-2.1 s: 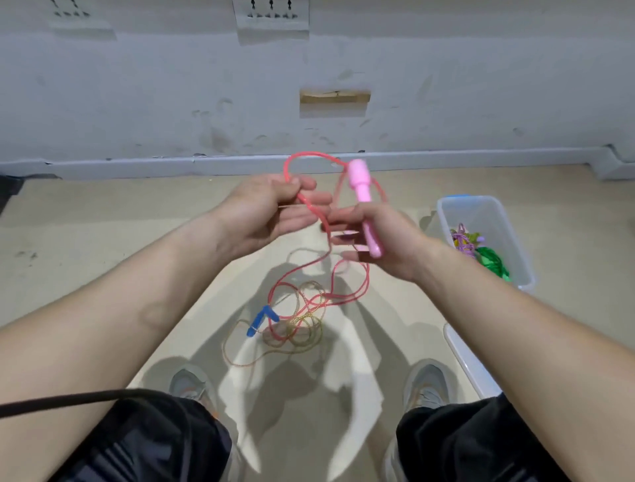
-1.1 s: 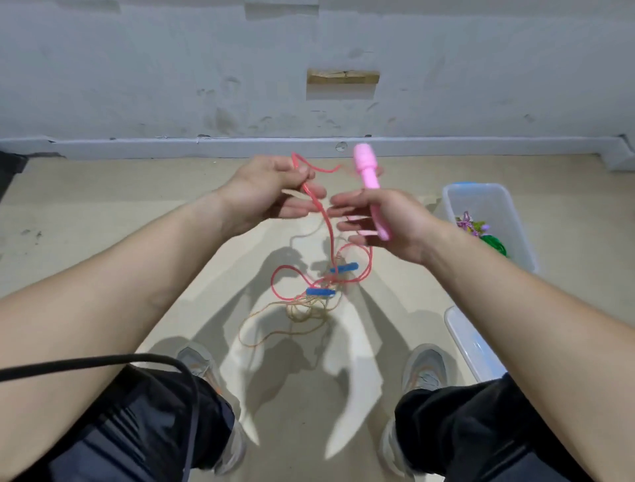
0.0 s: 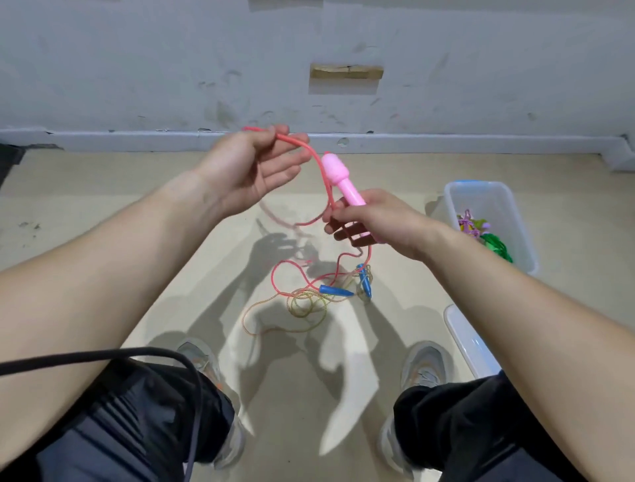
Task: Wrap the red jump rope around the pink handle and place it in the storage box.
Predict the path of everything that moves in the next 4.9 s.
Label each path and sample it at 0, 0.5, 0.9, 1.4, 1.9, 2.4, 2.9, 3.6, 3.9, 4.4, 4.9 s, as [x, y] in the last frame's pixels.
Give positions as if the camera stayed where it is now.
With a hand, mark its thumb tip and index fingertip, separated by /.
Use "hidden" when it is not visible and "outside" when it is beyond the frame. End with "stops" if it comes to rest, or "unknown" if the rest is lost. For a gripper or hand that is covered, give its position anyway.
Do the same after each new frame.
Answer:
red jump rope with pink handles: [329, 194] [355, 177] [331, 199] [341, 177] [315, 204] [323, 195] [335, 207] [334, 197] [317, 220] [328, 210] [313, 215]
left hand: [272, 130]/[285, 130] [336, 235]/[348, 238] [284, 134]/[296, 126] [319, 235]/[324, 245] [240, 125]/[254, 128] [300, 146]/[313, 173] [295, 161]/[309, 166] [330, 248]/[333, 262] [281, 161]/[296, 162] [328, 190]/[332, 205] [314, 197]/[316, 208]
right hand: [333, 214]/[327, 222] [365, 125]/[352, 128] [328, 207]/[312, 213] [365, 126]/[362, 127] [322, 216]/[309, 227] [335, 147]/[322, 154] [354, 157]/[333, 170] [340, 146]/[333, 148] [322, 192]/[312, 209] [315, 171]/[300, 189] [311, 179]/[294, 202]

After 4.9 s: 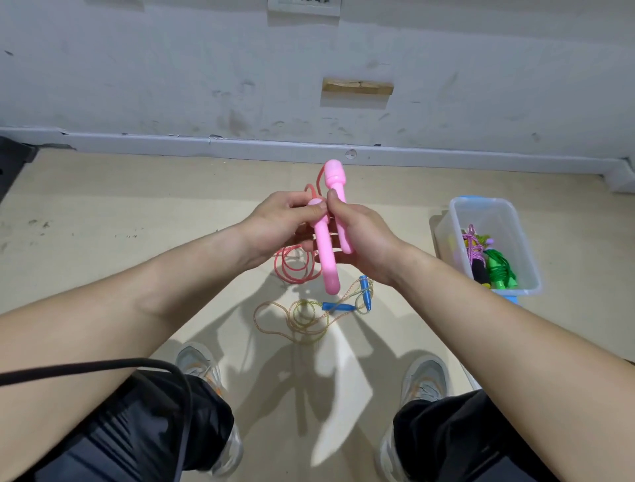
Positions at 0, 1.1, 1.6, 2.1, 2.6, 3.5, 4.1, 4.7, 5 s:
red jump rope with pink handles: [325, 227] [293, 254] [308, 258] [327, 269] [325, 257] [309, 240] [301, 213] [306, 202] [307, 195]
left hand: [327, 209]/[328, 219] [334, 235]/[329, 236] [337, 256]/[343, 255] [337, 239]/[358, 242] [337, 217]/[347, 219] [313, 193]/[320, 178] [274, 174]/[283, 161] [280, 146]/[288, 164] [285, 146]/[295, 159]
right hand: [326, 192]/[307, 213] [354, 218]/[352, 212] [358, 216]/[363, 231] [357, 224]/[358, 218] [372, 196]/[380, 206] [333, 219]/[335, 249] [293, 257]/[286, 215] [302, 267]/[301, 243] [312, 248]/[299, 249]

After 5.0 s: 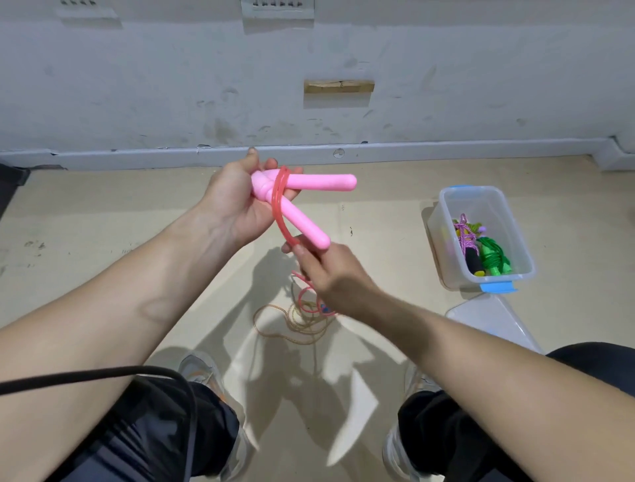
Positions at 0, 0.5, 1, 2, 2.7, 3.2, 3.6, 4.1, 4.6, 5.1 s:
red jump rope with pink handles: [290, 197] [307, 239] [320, 250] [315, 250] [314, 242] [306, 243] [311, 257] [323, 279] [320, 270] [313, 258]
left hand: [264, 150]/[275, 163] [323, 218]/[331, 194] [338, 237]/[339, 209] [315, 239]/[326, 216] [314, 220]/[323, 206] [307, 220]/[313, 196] [328, 247]/[320, 219] [346, 291]/[337, 243] [342, 280]/[330, 232] [305, 254]/[313, 224]
right hand: [297, 248]/[286, 250] [337, 231]/[341, 240] [329, 217]/[333, 220] [331, 217]/[343, 227] [335, 220]/[333, 205] [315, 231]/[320, 228] [323, 235]/[328, 237] [334, 247]/[347, 263] [331, 232]/[334, 248] [334, 240]/[325, 230]

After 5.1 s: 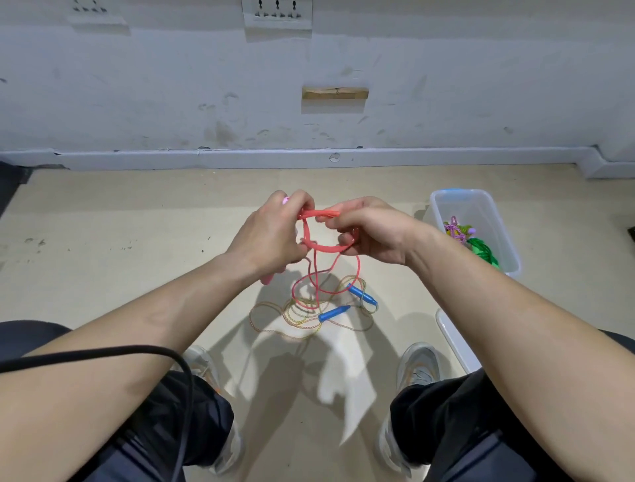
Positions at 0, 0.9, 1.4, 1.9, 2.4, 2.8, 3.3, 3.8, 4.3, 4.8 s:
red jump rope with pink handles: [308, 246] [296, 250] [295, 251] [288, 259] [289, 265] [290, 256] [290, 269] [288, 256] [285, 276] [289, 253]
left hand: [300, 243]/[308, 215] [313, 224]/[314, 223] [314, 236]/[309, 241] [307, 234]/[301, 238] [321, 235]/[312, 240] [300, 245]/[295, 247] [312, 243]/[304, 246] [301, 253]/[290, 259] [308, 246]/[304, 250] [297, 237]/[290, 239]
right hand: [328, 229]/[319, 220] [318, 220]/[315, 203] [370, 187]/[368, 195] [334, 244]/[336, 246] [314, 235]/[326, 258] [383, 165]/[388, 193] [308, 250]/[315, 262] [362, 165]/[371, 189] [303, 250]/[304, 250] [358, 180]/[359, 199]

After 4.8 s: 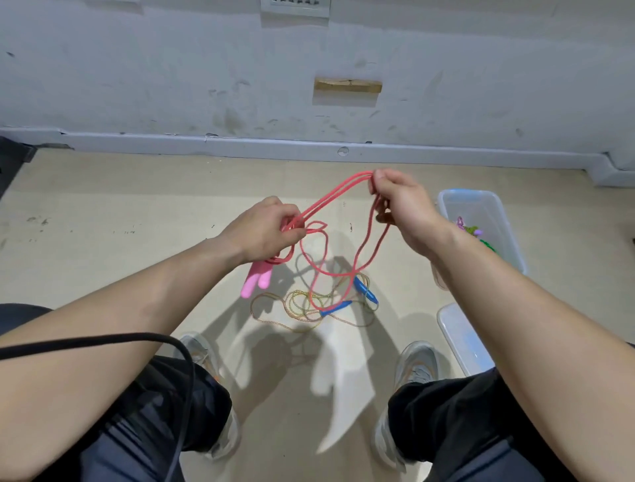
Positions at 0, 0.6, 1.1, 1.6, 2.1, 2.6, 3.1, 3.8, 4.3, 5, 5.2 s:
red jump rope with pink handles: [298, 244] [292, 256] [283, 244] [302, 223] [312, 208] [311, 214] [312, 221] [317, 245] [333, 250] [307, 189] [302, 191]
left hand: [306, 228]/[299, 230] [320, 231]/[310, 236] [297, 217]/[296, 214] [291, 185]/[302, 181] [301, 168]/[301, 168] [304, 185]/[300, 191] [317, 197]/[306, 200] [323, 221]/[317, 217] [343, 233]/[337, 225] [291, 176]/[290, 172] [288, 183]/[285, 186]
right hand: [372, 173]/[372, 192] [356, 215]/[339, 191] [390, 214]/[393, 216] [320, 220]/[331, 241] [297, 229]/[303, 232] [297, 236]/[301, 227] [304, 247]/[305, 227] [334, 234]/[333, 233] [357, 188]/[367, 199] [329, 220]/[323, 231] [314, 228]/[297, 227]

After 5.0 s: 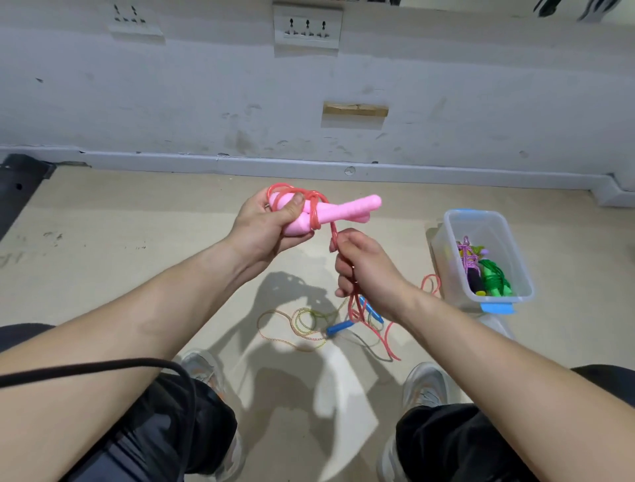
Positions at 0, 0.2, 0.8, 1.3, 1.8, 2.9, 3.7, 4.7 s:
red jump rope with pink handles: [317, 212] [313, 213] [319, 224] [327, 237] [332, 242] [331, 236] [341, 268] [318, 222]
left hand: [303, 200]/[302, 195] [300, 206]/[296, 208] [312, 210]/[299, 205] [321, 221]/[316, 216] [326, 232]/[322, 220] [325, 225]/[324, 221] [349, 271]/[333, 252] [318, 223]/[296, 211]
right hand: [339, 242]/[333, 253] [324, 250]/[308, 249] [330, 229]/[347, 203] [334, 260]/[354, 235] [342, 264]/[358, 256] [344, 235]/[345, 233] [341, 260]/[351, 261] [327, 252]/[325, 273]

